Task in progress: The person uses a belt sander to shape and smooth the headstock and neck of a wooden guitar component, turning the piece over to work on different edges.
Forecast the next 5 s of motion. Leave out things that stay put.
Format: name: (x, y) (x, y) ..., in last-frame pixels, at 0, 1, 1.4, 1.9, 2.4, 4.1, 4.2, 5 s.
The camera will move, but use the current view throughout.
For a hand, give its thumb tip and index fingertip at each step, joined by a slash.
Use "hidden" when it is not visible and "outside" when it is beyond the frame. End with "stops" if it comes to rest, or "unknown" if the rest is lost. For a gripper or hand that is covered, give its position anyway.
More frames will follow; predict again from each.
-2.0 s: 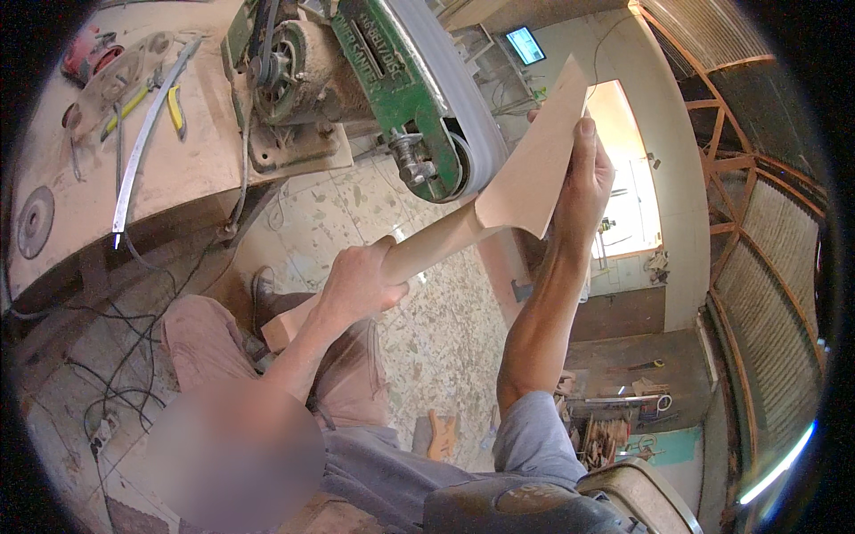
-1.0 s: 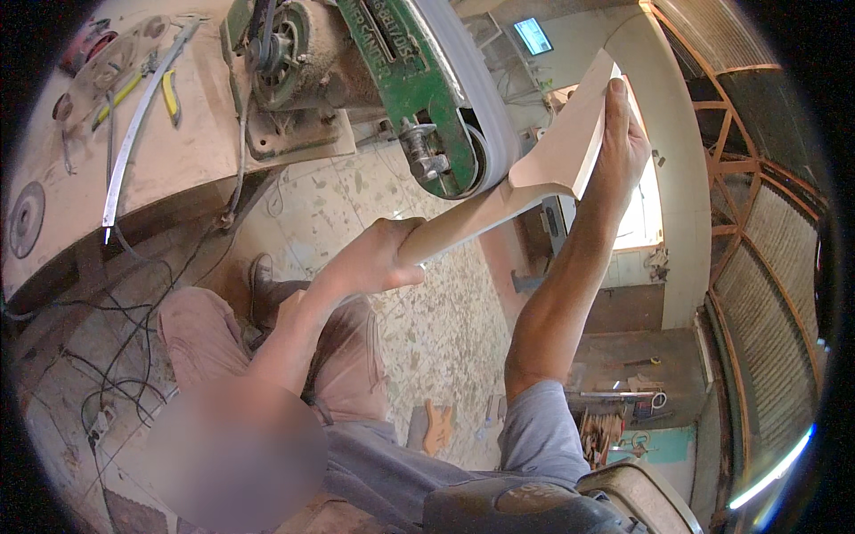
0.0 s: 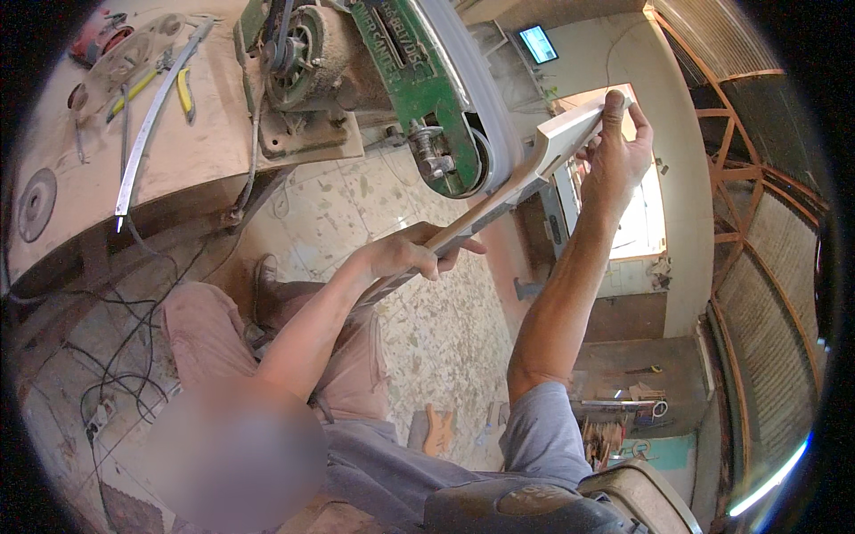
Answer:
left hand: (431, 278)/(480, 254) (436, 269)/(433, 236) (438, 271)/(447, 240) (437, 276)/(475, 247) (442, 280)/(482, 257) (429, 256)/(432, 240) (430, 257)/(432, 241) (437, 269)/(454, 263)
right hand: (611, 95)/(622, 108) (605, 94)/(577, 89) (605, 88)/(581, 85) (607, 87)/(599, 98) (601, 90)/(624, 117) (611, 98)/(588, 92) (611, 97)/(589, 91) (608, 93)/(601, 106)

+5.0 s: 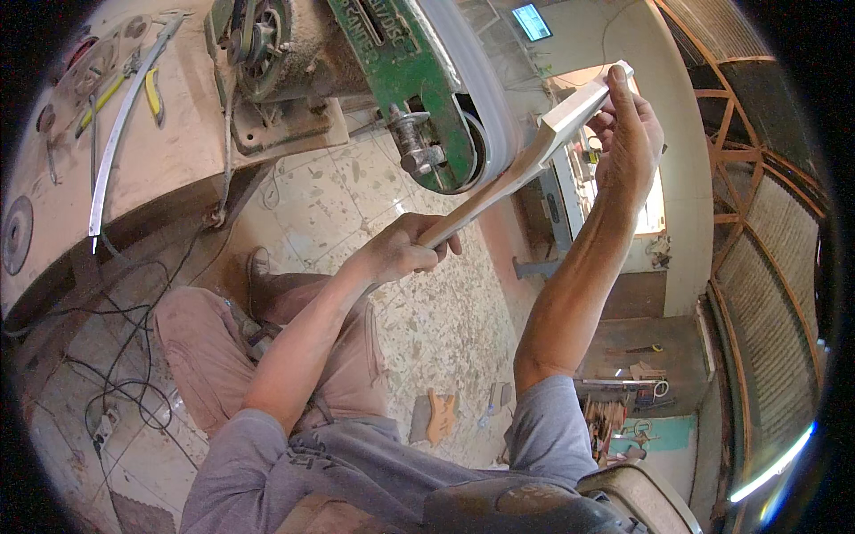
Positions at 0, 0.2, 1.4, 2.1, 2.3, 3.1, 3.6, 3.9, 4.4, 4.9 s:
wooden guitar neck with pointed headstock: (457, 220) (464, 226) (457, 226) (468, 226) (475, 226) (491, 253) (547, 283) (568, 323) (596, 293) (609, 210)
left hand: (432, 263)/(450, 255) (433, 272)/(461, 264) (427, 253)/(425, 235) (442, 271)/(469, 261) (442, 279)/(475, 267) (458, 294)/(472, 288) (525, 288)/(550, 253) (550, 249)/(601, 234) (489, 311)/(466, 273) (511, 314)/(466, 270)
right hand: (617, 73)/(607, 86) (611, 74)/(614, 98) (618, 71)/(586, 64) (608, 66)/(594, 90) (607, 67)/(604, 99) (631, 168)/(618, 171) (555, 265)/(543, 254) (547, 324)/(538, 310) (648, 325)/(642, 282) (712, 192)/(665, 118)

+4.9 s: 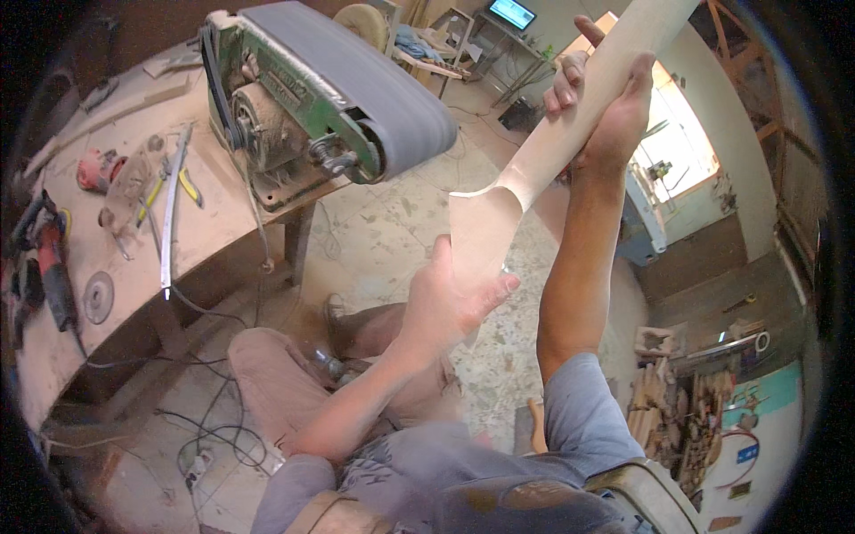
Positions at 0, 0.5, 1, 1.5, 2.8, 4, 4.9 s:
wooden guitar neck with pointed headstock: (558, 139) (492, 93) (486, 89) (474, 97) (458, 91) (502, 78) (517, 94)
left hand: (515, 280)/(467, 252) (490, 250)/(450, 231) (481, 247)/(451, 231) (473, 248)/(458, 236) (446, 238)/(470, 246) (434, 222)/(443, 225) (420, 220)/(426, 216)
right hand: (652, 61)/(570, 25) outside outside outside outside/(443, 8) outside outside/(568, 9)

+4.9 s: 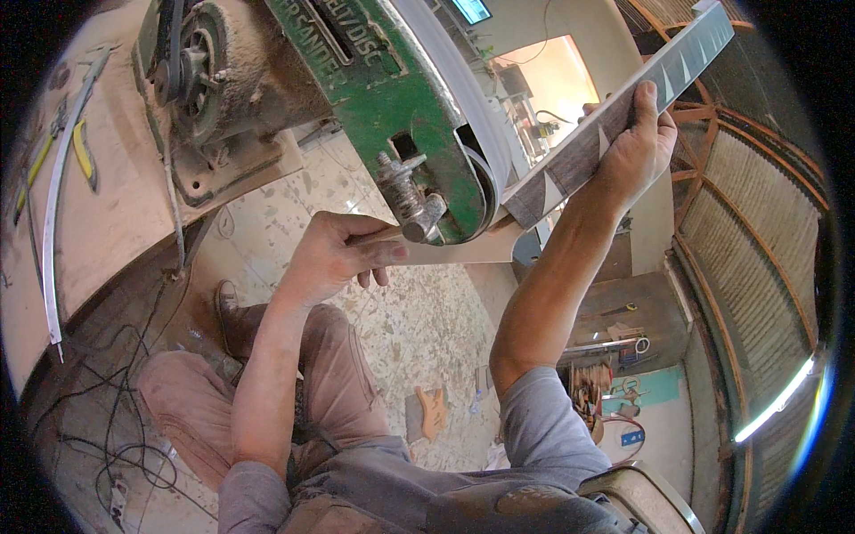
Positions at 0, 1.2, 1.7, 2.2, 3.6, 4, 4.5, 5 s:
wooden guitar neck with pointed headstock: (577, 158) (642, 194) (607, 191) (579, 190) (639, 218) (613, 202) (585, 194) (566, 183)
left hand: (405, 250)/(402, 239) (432, 221)/(429, 203) (384, 215)/(385, 207) (364, 216)/(362, 204) (438, 214)/(430, 189) (389, 213)/(389, 186) (362, 209)/(366, 192) (351, 213)/(354, 195)
right hand: (652, 86)/(646, 95) (726, 151)/(706, 133) (703, 147)/(691, 139) (690, 140)/(686, 140) (718, 192)/(706, 168) (701, 168)/(686, 154) (690, 156)/(687, 155) (678, 139)/(676, 144)

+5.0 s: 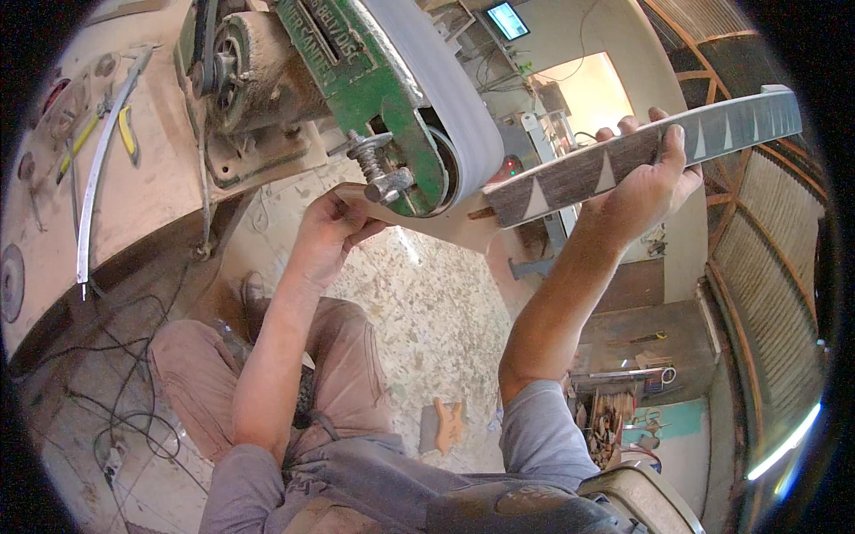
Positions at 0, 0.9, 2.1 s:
wooden guitar neck with pointed headstock: (568, 180) (550, 198) (590, 213)
left hand: (366, 207)/(371, 191) (352, 202)/(353, 190) (368, 188)/(372, 173)
right hand: (681, 131)/(683, 140) (668, 168)/(653, 150) (711, 201)/(693, 183)

